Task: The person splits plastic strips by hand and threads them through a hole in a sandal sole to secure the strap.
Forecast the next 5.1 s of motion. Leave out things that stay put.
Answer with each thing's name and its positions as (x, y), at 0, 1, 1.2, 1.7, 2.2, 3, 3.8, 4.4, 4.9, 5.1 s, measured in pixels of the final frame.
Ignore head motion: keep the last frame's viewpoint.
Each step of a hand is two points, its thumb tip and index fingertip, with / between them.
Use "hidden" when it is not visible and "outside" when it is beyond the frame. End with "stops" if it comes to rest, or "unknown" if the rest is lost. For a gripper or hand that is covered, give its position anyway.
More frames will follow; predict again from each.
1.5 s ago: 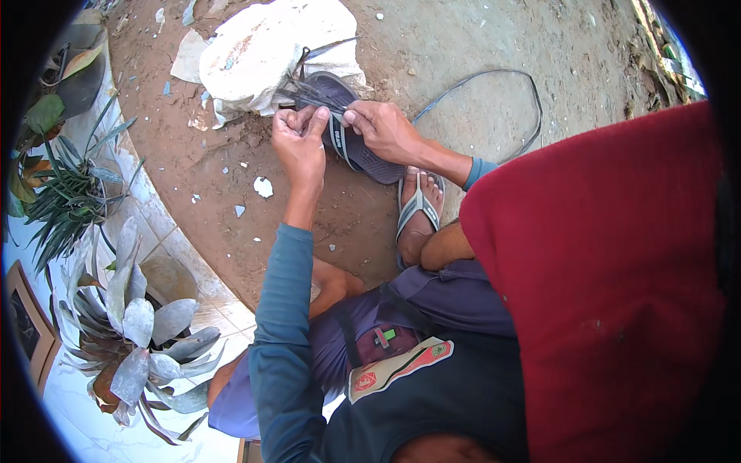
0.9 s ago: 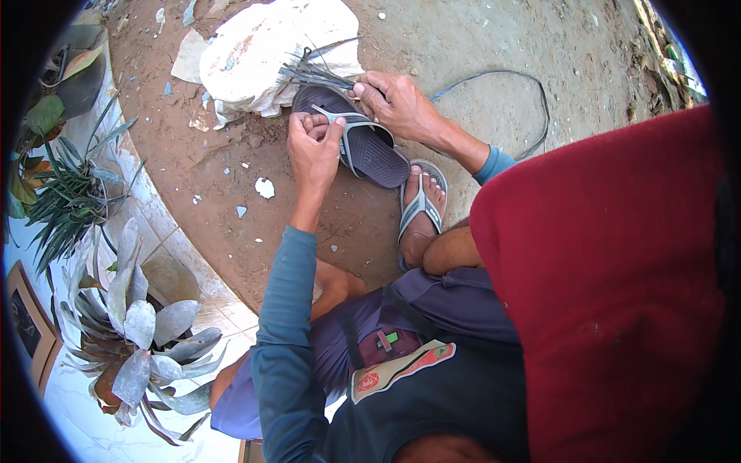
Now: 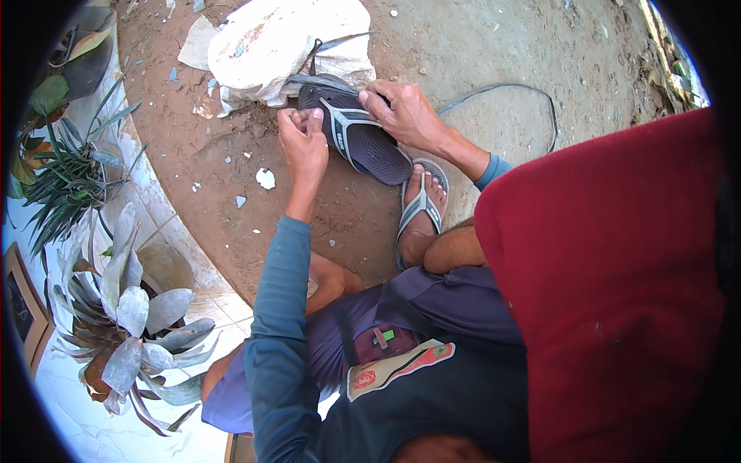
dark flip-flop sandal with grey strap: (354, 131) (356, 131) (356, 130) (358, 129) (372, 133) (378, 114) stops
bundle of black plastic strips: (457, 101) (456, 123) (451, 121) (463, 115) (462, 115) (427, 160) (451, 174) (450, 162) (451, 170) (438, 165)
left hand: (317, 110)/(303, 118) (350, 108)/(316, 113) (340, 105)/(313, 110) (325, 117)/(298, 115) (348, 116)/(324, 105) (368, 94)/(342, 83) (356, 94)/(323, 99) (375, 112)/(362, 113) (359, 101)/(335, 104) (367, 98)/(346, 99)
right hand: (365, 97)/(374, 103) (362, 118)/(359, 107) (361, 118)/(359, 108) (365, 85)/(368, 82) (363, 77)/(364, 65) (380, 69)/(383, 84) (372, 106)/(373, 98) (381, 105)/(390, 118) (382, 112)/(373, 96) (383, 106)/(385, 101)

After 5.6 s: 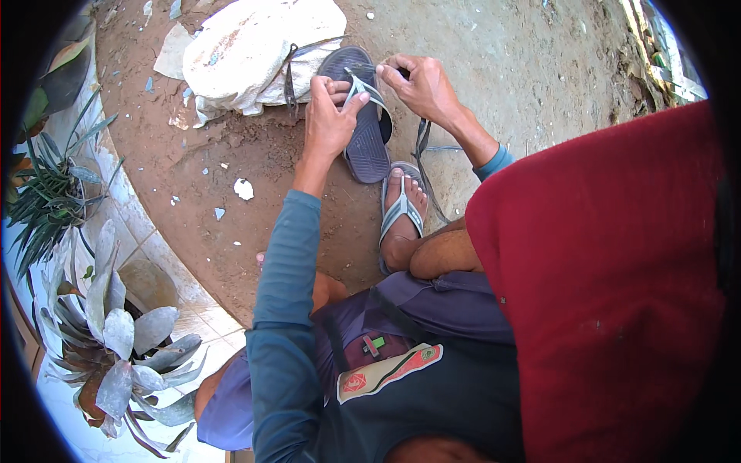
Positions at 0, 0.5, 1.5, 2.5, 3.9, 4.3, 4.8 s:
bundle of black plastic strips: (421, 145) (410, 144) (430, 162) (412, 169) (413, 142) (408, 149) (406, 144)
left hand: (362, 89)/(339, 88) (352, 90)/(325, 94) (368, 99)/(365, 99) (359, 100)/(352, 112) (346, 76)/(321, 85) (338, 97)/(303, 102) (346, 106)/(326, 98)
right hand: (380, 73)/(384, 76) (364, 73)/(366, 82) (373, 94)/(371, 95) (365, 93)/(366, 92) (358, 80)/(359, 73) (346, 83)/(353, 79) (347, 75)/(358, 77)

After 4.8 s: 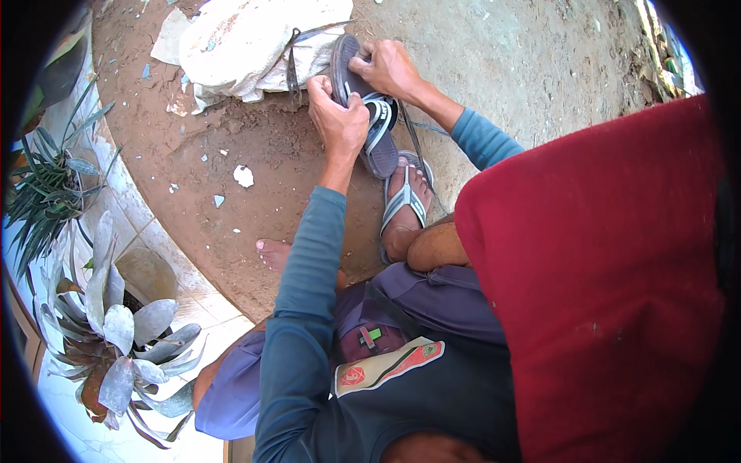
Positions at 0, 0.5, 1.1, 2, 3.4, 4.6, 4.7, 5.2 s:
dark flip-flop sandal with grey strap: (366, 109) (365, 111) (370, 110) (374, 113) (394, 120) (344, 117) (341, 118) (347, 118)
bundle of black plastic strips: (412, 133) (419, 138) (425, 145) (430, 146) (328, 96) (380, 94) (381, 89) (384, 52)
left hand: (352, 93)/(330, 84) (356, 91)/(323, 76) (366, 109)/(346, 75) (351, 83)/(326, 84) (193, 117)/(180, 129) (317, 85)/(295, 89) (314, 88)/(291, 91) (314, 88)/(299, 83)
right hand: (353, 61)/(365, 63) (363, 72)/(368, 68) (373, 83)/(376, 81) (382, 80)/(399, 92) (391, 73)/(378, 65) (400, 116)/(406, 118) (410, 96)/(408, 106) (455, 38)/(441, 43)

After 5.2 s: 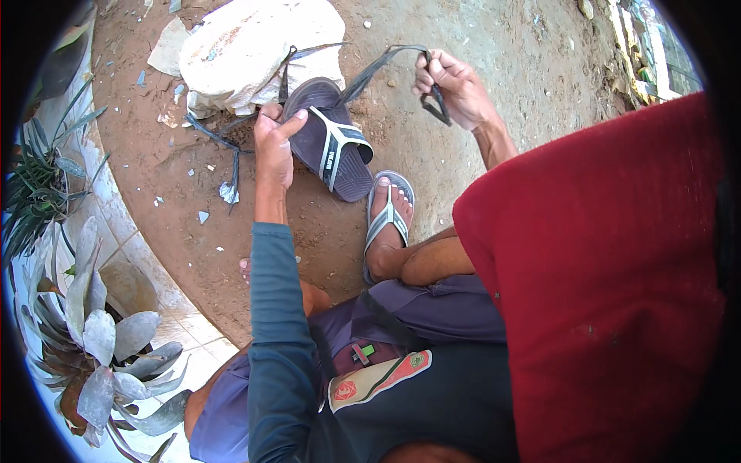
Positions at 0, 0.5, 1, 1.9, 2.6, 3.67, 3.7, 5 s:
dark flip-flop sandal with grey strap: (329, 140) (329, 142) (326, 143) (315, 138) (330, 135) (345, 134) stops
bundle of black plastic strips: (366, 75) (353, 77) (352, 97) (353, 102) (393, 129) (432, 122) (430, 125) (396, 142)
left hand: (298, 111)/(284, 105) (303, 113)/(291, 105) (317, 113)/(292, 104) (297, 106)/(281, 109) (315, 110)/(284, 106) (306, 97)/(291, 106) (310, 98)/(294, 105) (299, 107)/(280, 113)
right hand: (432, 61)/(419, 66) (362, 66)/(361, 58) (359, 100)/(350, 73) (340, 187)/(340, 182) (426, 145)/(435, 140) (476, 9)/(452, 39) (453, 14)/(430, 47) (376, 84)/(372, 84)

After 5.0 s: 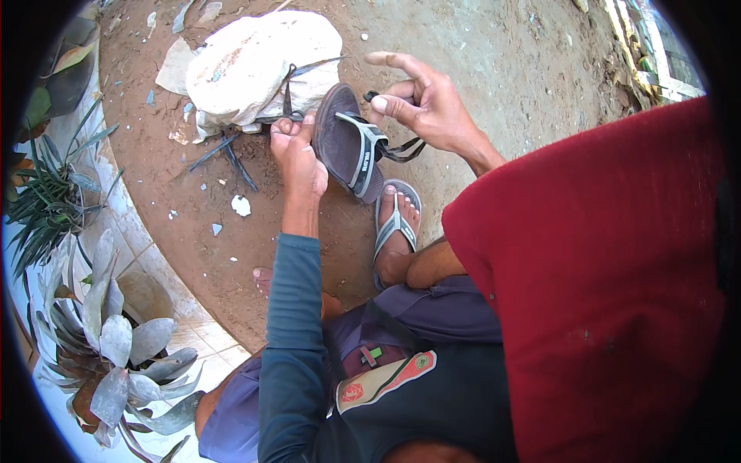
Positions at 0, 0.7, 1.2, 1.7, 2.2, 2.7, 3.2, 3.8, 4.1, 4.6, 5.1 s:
dark flip-flop sandal with grey strap: (350, 144) (356, 148) (351, 146) (353, 146) (355, 149) (354, 145) (356, 144) (360, 143) stops
bundle of black plastic strips: (399, 149) (295, 114) (289, 113) (282, 113) (278, 113) (287, 109) (286, 109) (290, 110) (290, 107) (289, 107) (294, 112)
left hand: (307, 119)/(289, 124) (324, 115)/(301, 120) (315, 112)/(299, 121) (314, 107)/(300, 118) (320, 111)/(303, 118) (343, 122)/(308, 115) (346, 121)/(309, 113) (346, 120)/(318, 116) (350, 118)/(319, 112) (348, 122)/(321, 116) (358, 124)/(332, 118)
right hand: (377, 94)/(374, 95) (360, 120)/(361, 113) (360, 121)/(360, 111) (358, 118)/(358, 111) (355, 119)/(363, 117) (356, 124)/(356, 115) (355, 118)/(362, 113) (362, 117)/(364, 107) (365, 119)/(364, 107) (365, 115)/(369, 106) (363, 113)/(373, 114)

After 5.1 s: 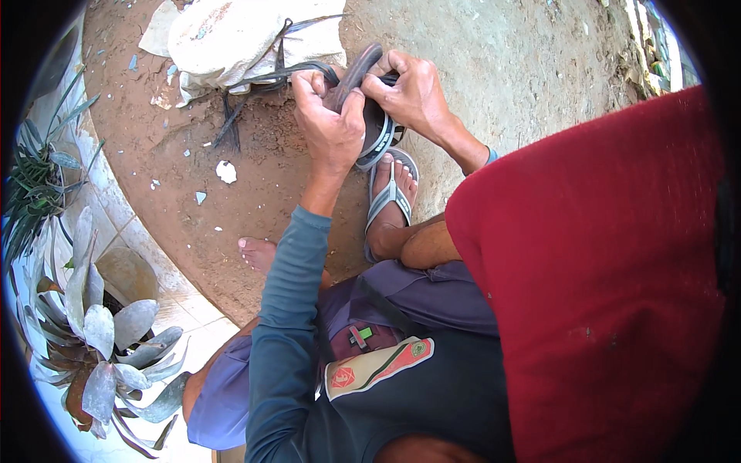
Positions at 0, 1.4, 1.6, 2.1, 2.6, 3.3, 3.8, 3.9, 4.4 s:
dark flip-flop sandal with grey strap: (365, 109) (365, 108) (366, 109) (383, 112) (392, 115) (396, 126) (397, 131) (402, 133) (403, 133)
bundle of black plastic strips: (287, 72) (270, 73) (277, 79) (288, 84) (300, 79) (302, 89) (321, 60) (329, 56) (346, 43)
left hand: (359, 87)/(329, 79) (353, 90)/(329, 89) (357, 96)/(334, 94) (374, 120)/(357, 124) (377, 125)/(365, 133) (387, 124)/(358, 119) (387, 130)/(363, 135) (389, 131)/(366, 133) (415, 136)/(369, 119)
right hand: (364, 76)/(375, 77) (372, 89)/(383, 86) (370, 91)/(379, 87) (385, 104)/(396, 110) (399, 104)/(395, 105) (414, 117)/(410, 96) (412, 127)/(416, 94) (428, 128)/(416, 92) (413, 115)/(406, 109)

